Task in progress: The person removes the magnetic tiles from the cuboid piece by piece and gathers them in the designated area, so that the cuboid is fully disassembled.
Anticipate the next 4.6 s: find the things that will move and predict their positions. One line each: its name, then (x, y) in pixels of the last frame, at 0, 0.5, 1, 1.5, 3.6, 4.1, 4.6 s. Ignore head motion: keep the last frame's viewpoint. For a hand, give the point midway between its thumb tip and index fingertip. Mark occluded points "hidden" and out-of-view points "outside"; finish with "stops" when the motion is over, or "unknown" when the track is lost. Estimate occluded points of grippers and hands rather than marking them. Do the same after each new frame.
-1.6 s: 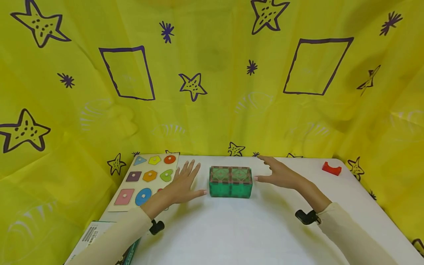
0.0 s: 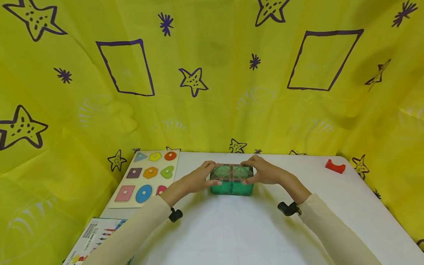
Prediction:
pink square magnetic tile: (242, 173) (242, 173) (244, 172) (270, 161) hidden (308, 167) (308, 167)
right hand: (244, 173) (245, 173) (246, 172) (273, 163) (302, 167) (257, 169) (253, 173)

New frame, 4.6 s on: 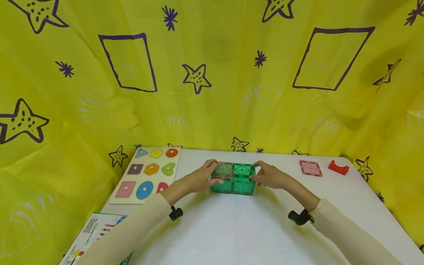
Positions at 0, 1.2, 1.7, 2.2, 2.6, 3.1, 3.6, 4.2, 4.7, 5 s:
green square magnetic tile: (254, 180) (261, 183) (261, 183) (263, 180) (273, 170) (285, 163) stops
right hand: (255, 172) (268, 184) (267, 184) (269, 181) (279, 170) (293, 166) (293, 168) (290, 161) (261, 169) (253, 184)

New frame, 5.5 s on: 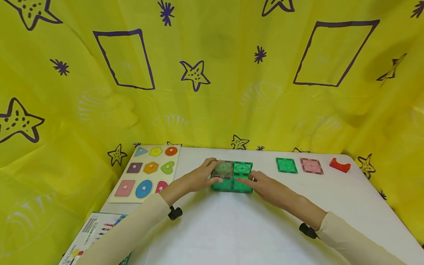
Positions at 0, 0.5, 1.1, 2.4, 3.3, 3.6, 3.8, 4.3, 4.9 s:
green square magnetic tile: (243, 186) (243, 187) (249, 183) (267, 162) (263, 164) stops
right hand: (249, 185) (249, 186) (254, 180) (275, 156) (273, 164) (272, 166) (272, 166) (262, 157) (245, 164)

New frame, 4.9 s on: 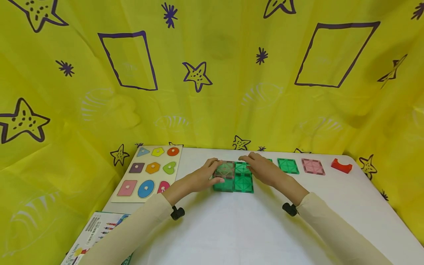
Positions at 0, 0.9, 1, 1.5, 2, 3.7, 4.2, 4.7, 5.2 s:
green square magnetic tile: (244, 169) (244, 169) (244, 169) (246, 165) (256, 157) hidden hidden (325, 189) (325, 189)
right hand: (247, 164) (248, 166) (248, 166) (250, 161) (264, 153) unknown

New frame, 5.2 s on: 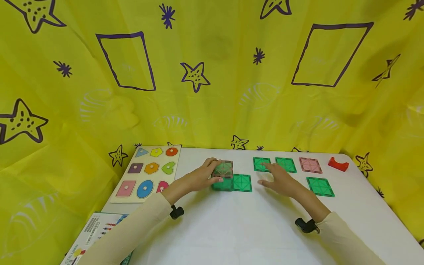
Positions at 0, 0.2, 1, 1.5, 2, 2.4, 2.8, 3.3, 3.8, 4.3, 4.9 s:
green square magnetic tile: (242, 183) (242, 183) (243, 183) (258, 183) (285, 182) (292, 186) stops
right hand: (264, 173) (249, 181) (245, 181) (260, 183) (287, 184) (295, 187) (297, 189) (298, 189) (269, 175) (234, 164) (229, 169)

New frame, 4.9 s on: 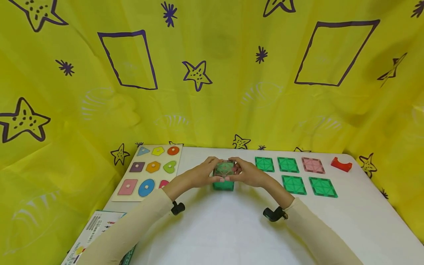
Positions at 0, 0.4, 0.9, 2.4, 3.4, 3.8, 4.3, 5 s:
pink square magnetic tile: (224, 169) (225, 169) (228, 169) (267, 183) stops
right hand: (230, 169) (231, 169) (235, 170) (273, 182) (273, 186) (257, 178) (233, 180) (227, 182)

